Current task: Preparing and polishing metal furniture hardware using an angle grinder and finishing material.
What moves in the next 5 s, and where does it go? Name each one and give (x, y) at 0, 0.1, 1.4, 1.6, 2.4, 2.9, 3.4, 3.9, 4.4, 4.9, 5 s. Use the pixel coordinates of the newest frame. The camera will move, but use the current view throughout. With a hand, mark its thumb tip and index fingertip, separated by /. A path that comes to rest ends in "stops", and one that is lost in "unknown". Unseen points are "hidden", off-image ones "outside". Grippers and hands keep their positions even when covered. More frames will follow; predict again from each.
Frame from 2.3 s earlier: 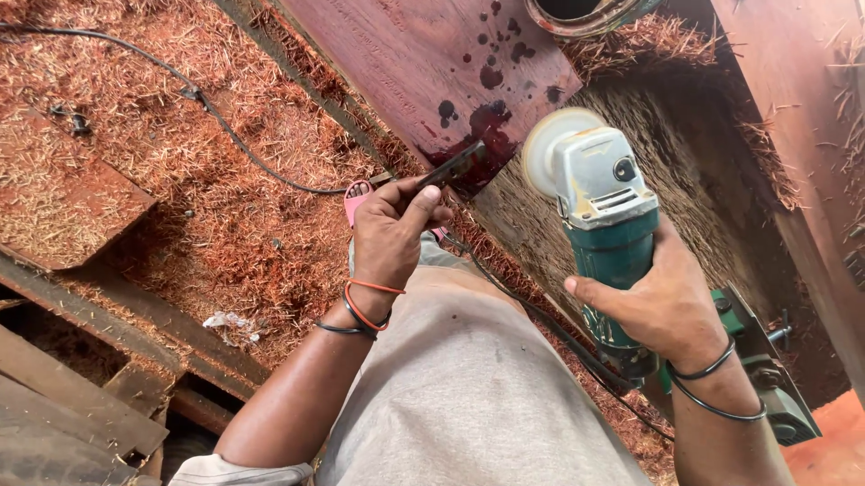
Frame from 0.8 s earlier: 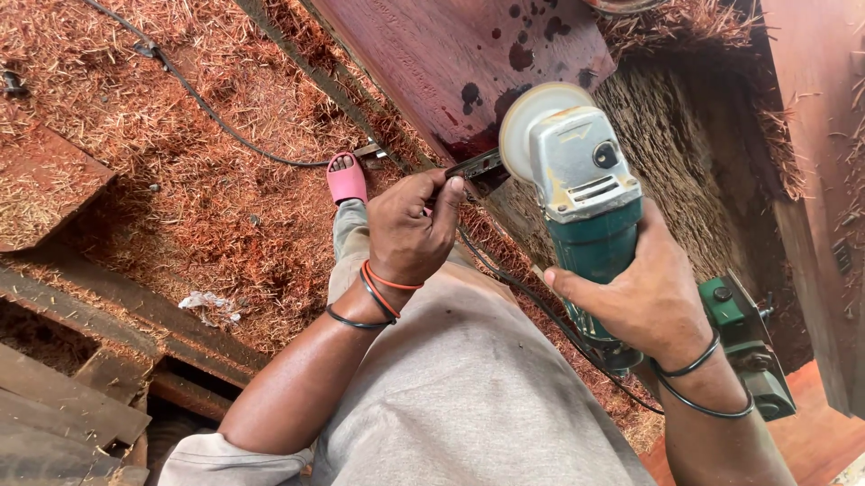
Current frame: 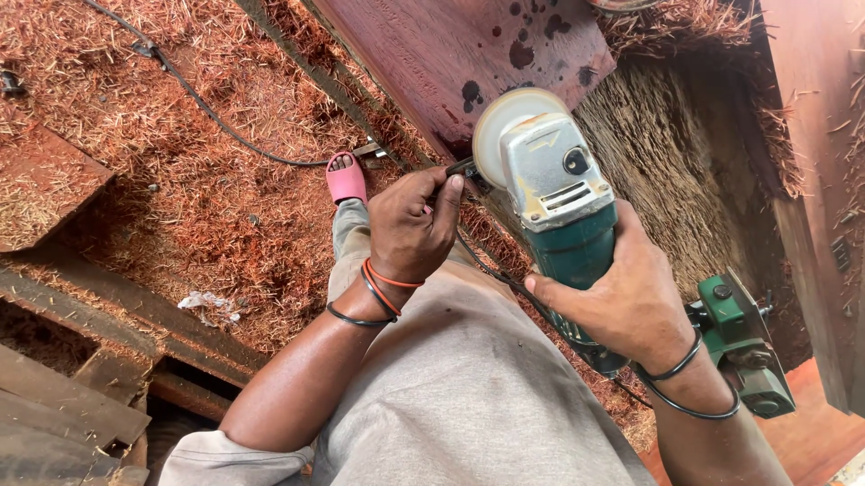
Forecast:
green and silver angle grinder: (570, 236) (574, 235) (630, 221) (625, 220) (578, 233) (561, 237) (589, 231) (632, 221) (607, 226) (573, 234) (568, 234)
small slotted metal plate: (466, 167) (469, 167) (494, 159) (494, 161) (473, 171) (461, 175) (482, 170) (498, 165) (490, 165) (468, 172) (465, 174)
right hand: (533, 281)/(583, 212) (539, 281)/(590, 213) (582, 270)/(629, 204) (578, 269)/(629, 201) (540, 281)/(592, 216) (526, 286)/(578, 215) (549, 279)/(601, 206) (582, 268)/(632, 202) (562, 273)/(609, 203) (531, 282)/(582, 216) (529, 283)/(578, 213)

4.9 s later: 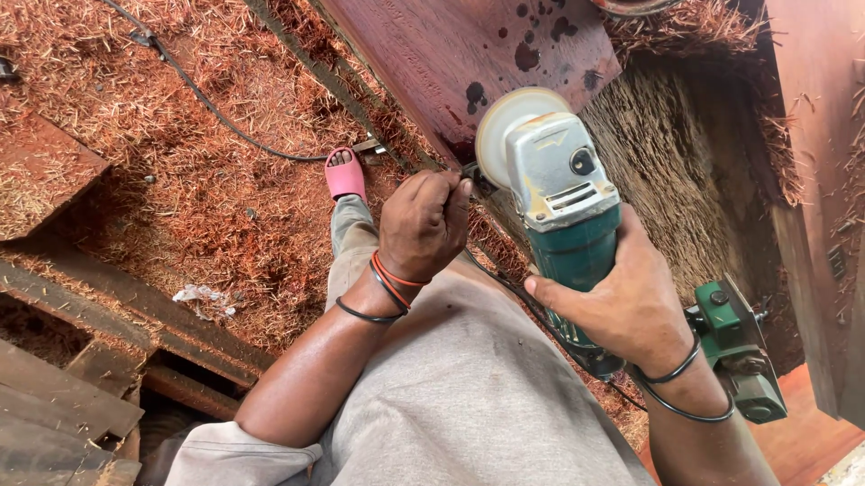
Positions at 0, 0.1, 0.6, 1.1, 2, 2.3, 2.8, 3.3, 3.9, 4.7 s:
green and silver angle grinder: (574, 235) (570, 235) (561, 240) (572, 236) (623, 227) (637, 227) (612, 229) (577, 240) (562, 241) (592, 234)
small slotted metal plate: (472, 170) (469, 172) (469, 172) (470, 172) (497, 164) (501, 163) (496, 163) (476, 168) (478, 167) (482, 165)
right hand: (532, 282)/(583, 217) (530, 283)/(580, 214) (524, 287)/(575, 213) (531, 283)/(581, 213) (576, 272)/(627, 212) (587, 272)/(629, 210) (566, 278)/(613, 211) (538, 287)/(588, 223) (527, 291)/(574, 220) (549, 283)/(596, 213)

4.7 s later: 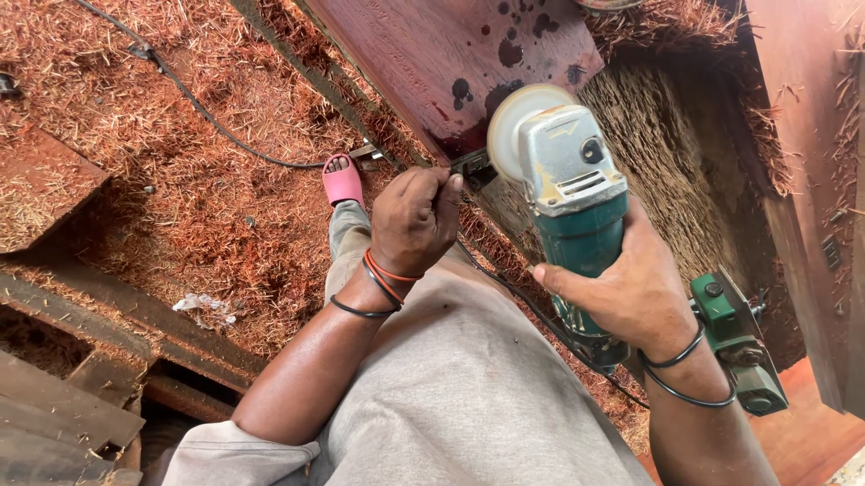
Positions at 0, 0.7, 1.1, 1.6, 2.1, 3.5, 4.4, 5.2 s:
green and silver angle grinder: (581, 224) (734, 282) (760, 267) (776, 266) (677, 211) (629, 184) (630, 172) (630, 172)
small slotted metal plate: (473, 161) (505, 159) (490, 149) (490, 149) (490, 149) (490, 149) (580, 162) (689, 289)
left hand: (458, 179)/(450, 178) (499, 213)/(512, 191) (614, 359)/(623, 312) (633, 367)/(648, 300) (604, 293)/(577, 250) (523, 182)/(503, 176) (608, 167)/(610, 146) (740, 330)/(772, 340)
right hand: (540, 273)/(585, 203) (693, 301)/(711, 264) (751, 282)/(710, 243) (775, 294)/(738, 231) (677, 240)/(651, 207) (614, 210)/(618, 205) (664, 308)/(653, 282) (697, 359)/(670, 320)

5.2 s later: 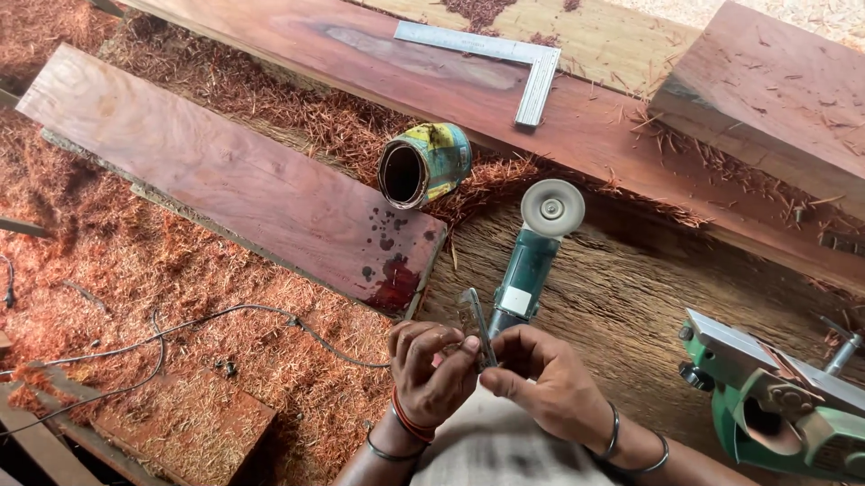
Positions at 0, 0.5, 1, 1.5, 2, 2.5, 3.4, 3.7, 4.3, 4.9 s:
small slotted metal plate: (478, 328) (490, 330) (472, 359) (471, 386) (476, 388) (480, 385) (482, 392) (479, 394) (474, 397) (471, 399)
left hand: (472, 343)/(472, 342) (396, 412)/(374, 435) (353, 404)/(353, 353) (454, 406)/(456, 385) (457, 406)/(453, 386) (450, 402)/(441, 381) (458, 414)/(459, 387) (456, 413)/(456, 391) (465, 413)/(471, 394) (470, 414)/(481, 390)
right hand: (490, 379)/(491, 357) (516, 347)/(517, 340) (509, 359)/(504, 350) (516, 385)/(508, 370) (524, 385)/(514, 369) (526, 382)/(517, 364) (527, 388)/(519, 375) (520, 392)/(515, 381) (514, 397)/(510, 382) (519, 402)/(515, 385)

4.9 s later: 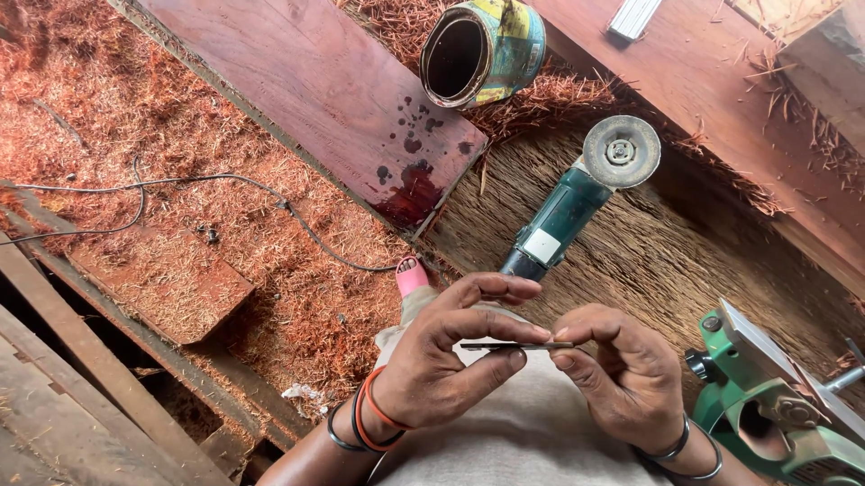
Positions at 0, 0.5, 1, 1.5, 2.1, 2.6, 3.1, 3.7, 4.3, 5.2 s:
small slotted metal plate: (518, 347) (515, 350) (517, 351) (544, 361) (540, 360) (531, 366) (529, 367) (530, 370) (522, 378) (532, 377)
left hand: (517, 363)/(542, 341) (525, 362)/(542, 327) (526, 364)/(549, 338) (488, 351)/(518, 298) (507, 357)/(532, 301) (511, 353)/(541, 301) (516, 358)/(548, 304) (526, 361)/(553, 306) (538, 362)/(563, 307) (524, 330)/(546, 314)
right hand: (565, 360)/(565, 341) (558, 362)/(561, 345) (559, 361)/(562, 342) (589, 361)/(587, 345) (584, 365)/(584, 346) (572, 371)/(572, 353) (568, 372)/(565, 355) (567, 374)/(561, 356) (565, 379)/(561, 363) (575, 377)/(571, 359)

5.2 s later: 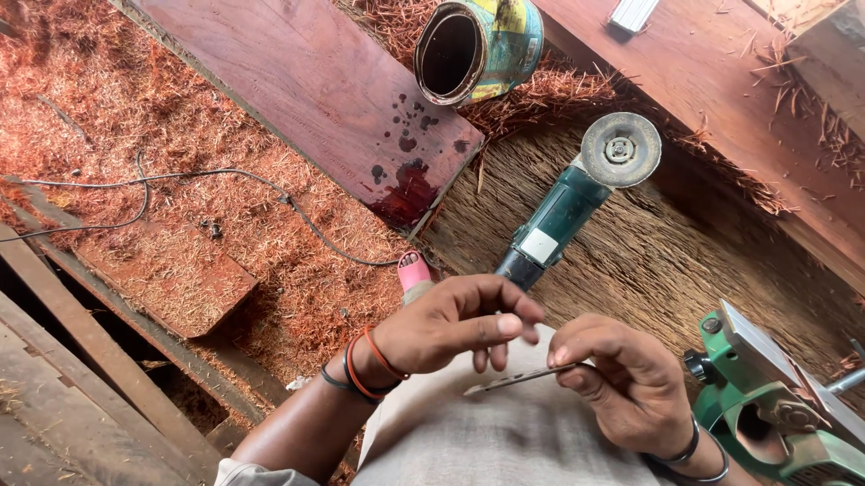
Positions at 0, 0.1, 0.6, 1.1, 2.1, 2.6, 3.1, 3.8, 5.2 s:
small slotted metal plate: (522, 378) (524, 373) (535, 371) (535, 372) (535, 367) (536, 362) (539, 365) (540, 369) (555, 366)
left hand: (514, 331)/(538, 314) (506, 346)/(527, 344) (518, 370)/(524, 365) (516, 370)/(523, 365) (518, 367)/(523, 363) (518, 363)/(522, 354) (520, 365)/(524, 356) (522, 367)/(525, 362) (516, 338)/(535, 339)
right hand: (565, 378)/(561, 361) (568, 373)/(568, 356) (562, 390)/(563, 313) (563, 375)/(563, 315) (567, 359)/(558, 308) (551, 386)/(560, 301) (562, 374)/(561, 303) (582, 352)/(566, 308) (558, 420)/(558, 329)

